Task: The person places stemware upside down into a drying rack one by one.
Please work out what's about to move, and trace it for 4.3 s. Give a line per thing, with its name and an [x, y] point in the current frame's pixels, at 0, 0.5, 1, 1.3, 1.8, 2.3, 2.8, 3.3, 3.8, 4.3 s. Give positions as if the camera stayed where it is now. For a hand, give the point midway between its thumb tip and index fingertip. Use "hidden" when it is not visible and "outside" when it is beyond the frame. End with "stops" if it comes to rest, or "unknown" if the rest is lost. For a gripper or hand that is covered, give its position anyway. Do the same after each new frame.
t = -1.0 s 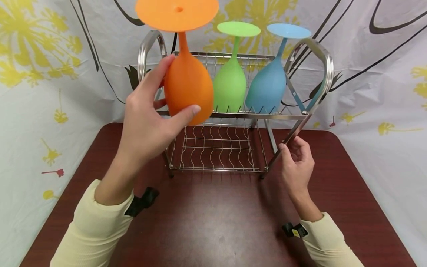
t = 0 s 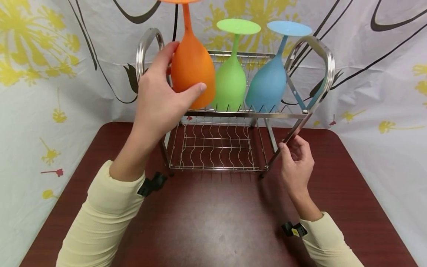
orange plastic wine glass: [191, 52] [189, 53] [188, 49] [190, 53] [192, 60] [193, 66] [195, 66] stops
left hand: [195, 64] [194, 62] [192, 60] [193, 63] [195, 66] [197, 71] stops

